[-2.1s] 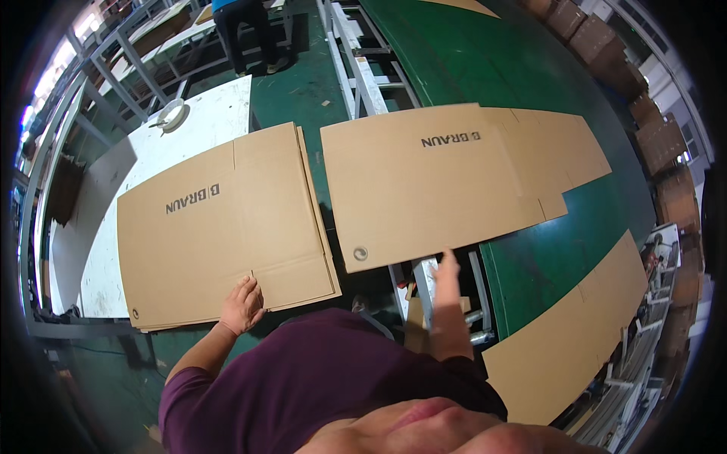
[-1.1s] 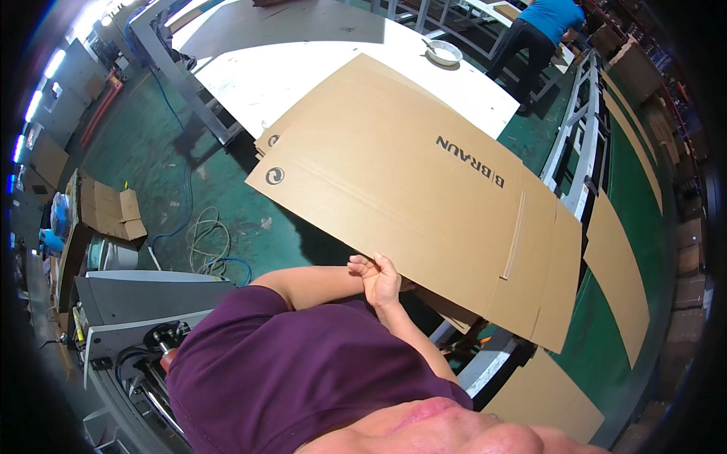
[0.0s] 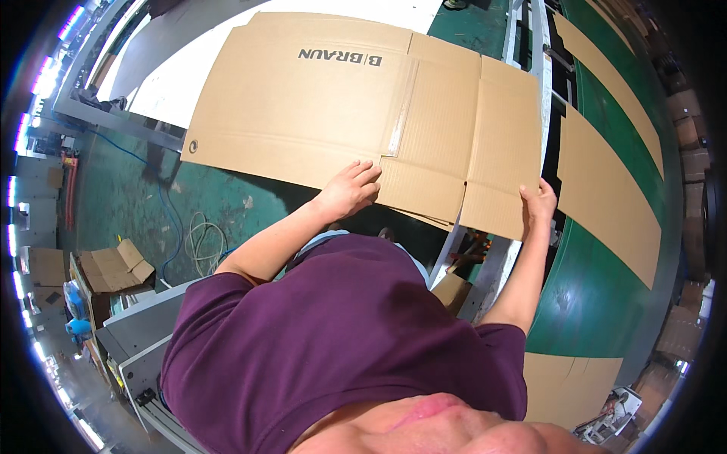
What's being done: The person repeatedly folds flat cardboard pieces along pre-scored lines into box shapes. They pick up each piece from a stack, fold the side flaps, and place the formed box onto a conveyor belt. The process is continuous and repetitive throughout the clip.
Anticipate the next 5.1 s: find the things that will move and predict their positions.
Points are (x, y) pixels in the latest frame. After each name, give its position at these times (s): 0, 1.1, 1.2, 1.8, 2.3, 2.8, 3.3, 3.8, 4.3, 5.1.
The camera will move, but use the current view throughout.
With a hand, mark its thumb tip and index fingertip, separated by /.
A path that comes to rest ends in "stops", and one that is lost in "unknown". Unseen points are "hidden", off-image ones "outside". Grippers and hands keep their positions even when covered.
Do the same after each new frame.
stack of folded brown cardboard boxes: hidden (335, 119) (336, 119) (334, 128) (336, 125) (338, 117) (366, 108) (350, 104) (349, 106) (225, 149)
brown B|BRAUN cardboard blank: (358, 119) (338, 115) (338, 116) (336, 125) (338, 120) (340, 112) (375, 104) (361, 99) (359, 101) (223, 145)
brown B|BRAUN cardboard blank: (568, 388) (568, 388) (568, 388) (568, 388) (568, 388) (568, 388) (568, 388) (618, 179) (620, 183) (574, 133)
left hand: (368, 202)/(378, 186) (237, 91)/(220, 88) (223, 82)/(212, 84) (210, 62)/(202, 80) (232, 65)/(222, 67) (368, 214)/(383, 190) (363, 210)/(372, 201) (356, 209)/(368, 205) (351, 211)/(359, 205) (366, 212)/(379, 199)
right hand: (520, 186)/(530, 177) (442, 119)/(474, 118) (449, 114)/(476, 117) (461, 115)/(472, 121) (458, 114)/(471, 124) (457, 113)/(478, 129) (507, 156)/(524, 156) (562, 181)/(567, 174) (676, 229)/(676, 240) (541, 158)/(552, 155)

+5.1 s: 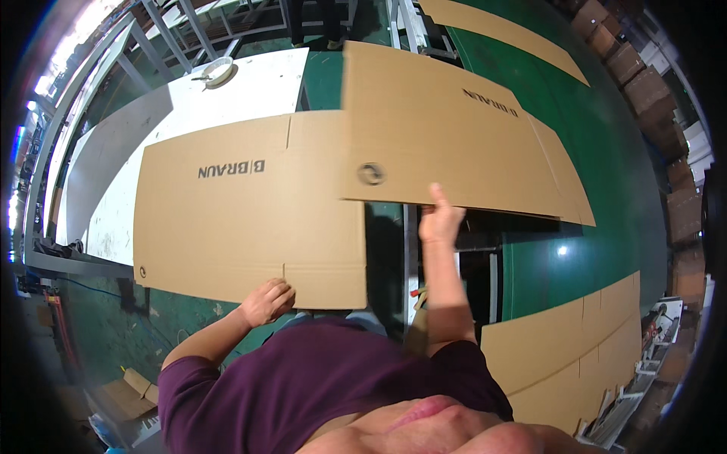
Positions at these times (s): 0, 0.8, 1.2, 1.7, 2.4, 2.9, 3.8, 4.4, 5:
stack of folded brown cardboard boxes: (250, 216) (250, 216) (250, 216) (250, 216) (250, 216) (241, 222) (265, 228) (233, 241) (268, 219)
brown B|BRAUN cardboard blank: (454, 142) (236, 247) (233, 246) (238, 235) (238, 230) (226, 213) (242, 198) (239, 234) (266, 244)
left hand: (289, 306)/(295, 291) (272, 330)/(275, 324) (288, 315)/(293, 303) (299, 306)/(300, 304) (194, 213)/(179, 202) (145, 171)/(155, 178) (144, 188)/(141, 196) (308, 311)/(311, 286) (296, 300)/(300, 281)
right hand: (431, 186)/(444, 174) (239, 283)/(226, 293) (324, 303)/(322, 300) (379, 223)/(385, 206) (375, 200)/(396, 190) (383, 200)/(393, 191) (364, 193)/(386, 186) (366, 183)/(391, 183) (437, 242)/(455, 236)

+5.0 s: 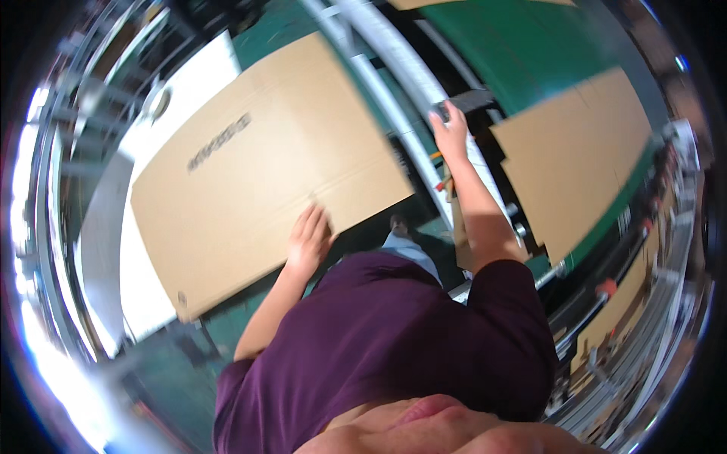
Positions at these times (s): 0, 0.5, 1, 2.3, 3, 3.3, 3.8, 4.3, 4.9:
stack of folded brown cardboard boxes: (267, 182) (198, 309) (198, 309) (198, 309) (198, 309) (198, 309) (198, 309) (198, 309) hidden
brown B|BRAUN cardboard blank: (267, 176) (329, 141) (329, 141) (329, 141) hidden hidden hidden hidden hidden
brown B|BRAUN cardboard blank: (574, 153) (564, 94) (587, 74) (194, 224) (189, 262) (252, 174) (280, 173) (250, 191) (263, 190)
left hand: (332, 236)/(325, 214) (314, 238)/(309, 215) (304, 215)/(306, 208) (255, 248)/(239, 249) (294, 220)/(281, 210) (348, 212)/(335, 194) (353, 266)/(347, 245) (351, 232)/(346, 220) (351, 235)/(343, 212)
right hand: (433, 114)/(446, 102) (529, 166)/(532, 149) (648, 99)/(656, 112) (228, 244)/(226, 258) (242, 243)/(248, 267) (376, 72)/(384, 60) (458, 78)/(455, 69) (326, 152)/(327, 125) (366, 118)/(373, 101)

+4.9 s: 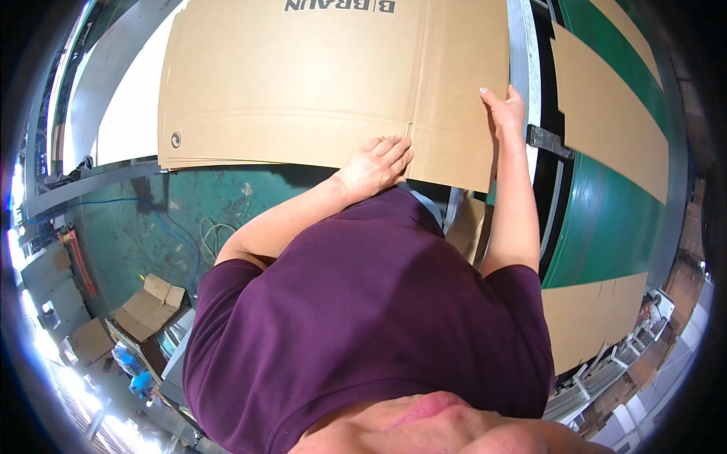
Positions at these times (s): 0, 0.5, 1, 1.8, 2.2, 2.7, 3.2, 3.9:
brown B|BRAUN cardboard blank: (335, 79) (334, 88) (348, 63) (340, 54) stops
brown B|BRAUN cardboard blank: (591, 318) (591, 318) (591, 318) (668, 202) (595, 171) (605, 137) (389, 75) (352, 79)
left hand: (400, 177)/(411, 152) (399, 180)/(407, 155) (390, 170)/(402, 145) (374, 171)/(386, 147) (377, 172)/(388, 146) (379, 173)/(390, 146) (399, 161)/(401, 142) (354, 191)/(360, 179)
right hand: (479, 89)/(491, 80) (489, 102)/(503, 107) (498, 112)/(506, 105) (637, 238)/(645, 233) (596, 238)/(594, 240) (583, 184)/(587, 174) (411, 167)/(400, 158) (331, 188)/(329, 194)

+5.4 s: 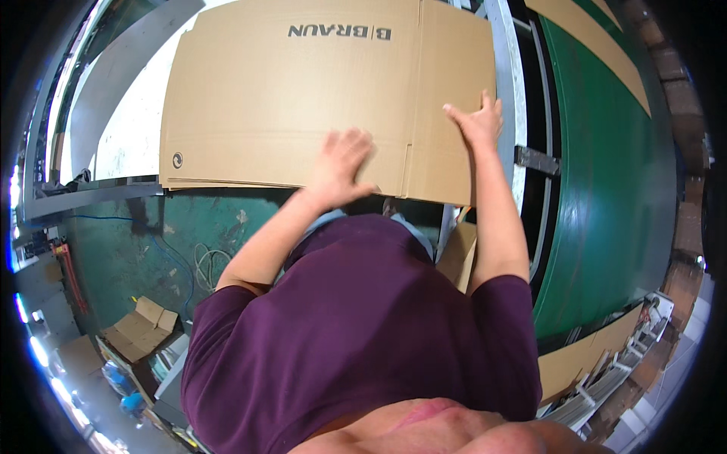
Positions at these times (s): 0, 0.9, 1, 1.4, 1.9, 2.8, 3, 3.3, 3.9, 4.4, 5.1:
brown B|BRAUN cardboard blank: (329, 102) (326, 107) (327, 109) (333, 114) (331, 122) (341, 97) (361, 88) (345, 87) stops
brown B|BRAUN cardboard blank: hidden hidden hidden hidden hidden (587, 304) (587, 304) (588, 267) (665, 261) (568, 156) (484, 100)
left hand: (366, 180)/(363, 138) (163, 86)/(170, 95) (162, 84)/(168, 96) (163, 83)/(160, 105) (221, 75)/(214, 72) (383, 190)/(392, 166) (375, 186)/(390, 164) (355, 186)/(369, 162) (365, 181)/(379, 158) (372, 188)/(387, 164) (391, 190)/(399, 167)
right hand: (449, 109)/(484, 94) (466, 100)/(483, 93) (464, 99)/(481, 91) (463, 97)/(481, 88) (461, 88)/(473, 84) (448, 89)/(475, 86) (520, 165)/(536, 164) (524, 326)/(533, 328) (614, 298)/(621, 294) (537, 218)/(532, 222) (445, 161)/(436, 139)

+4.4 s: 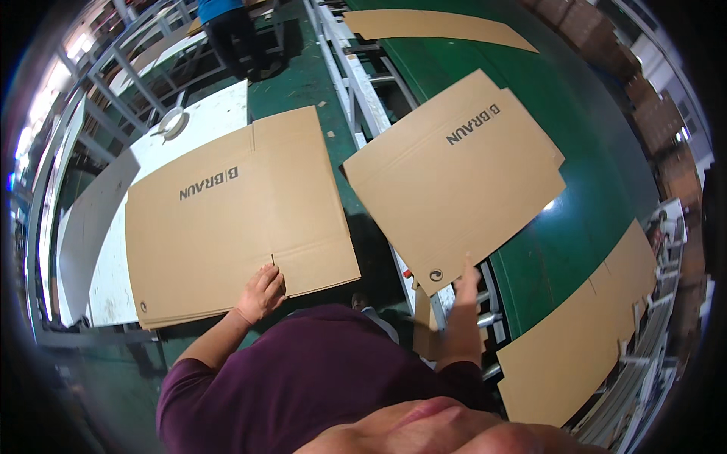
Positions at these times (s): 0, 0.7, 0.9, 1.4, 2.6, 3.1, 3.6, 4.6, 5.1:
brown B|BRAUN cardboard blank: (454, 176) (250, 217) (222, 244) (244, 239) (231, 233) (238, 243) (244, 226) stops
brown B|BRAUN cardboard blank: hidden hidden hidden (517, 412) (517, 412) (517, 412) (484, 169) (449, 169) (441, 111)
left hand: (282, 299)/(280, 277) (295, 295)/(293, 275) (291, 291)/(288, 272) (262, 349)/(267, 342) (301, 295)/(293, 283) (298, 297)/(294, 272) (290, 301)/(288, 278) (286, 303)/(281, 279) (291, 300)/(286, 276)
right hand: (471, 247)/(472, 252) (292, 262)/(285, 247) (271, 288)/(267, 278) (249, 305)/(247, 316) (289, 228)/(293, 218) (330, 182)/(342, 164) (464, 231)/(472, 216) (498, 221)/(505, 221) (518, 165)/(513, 155)

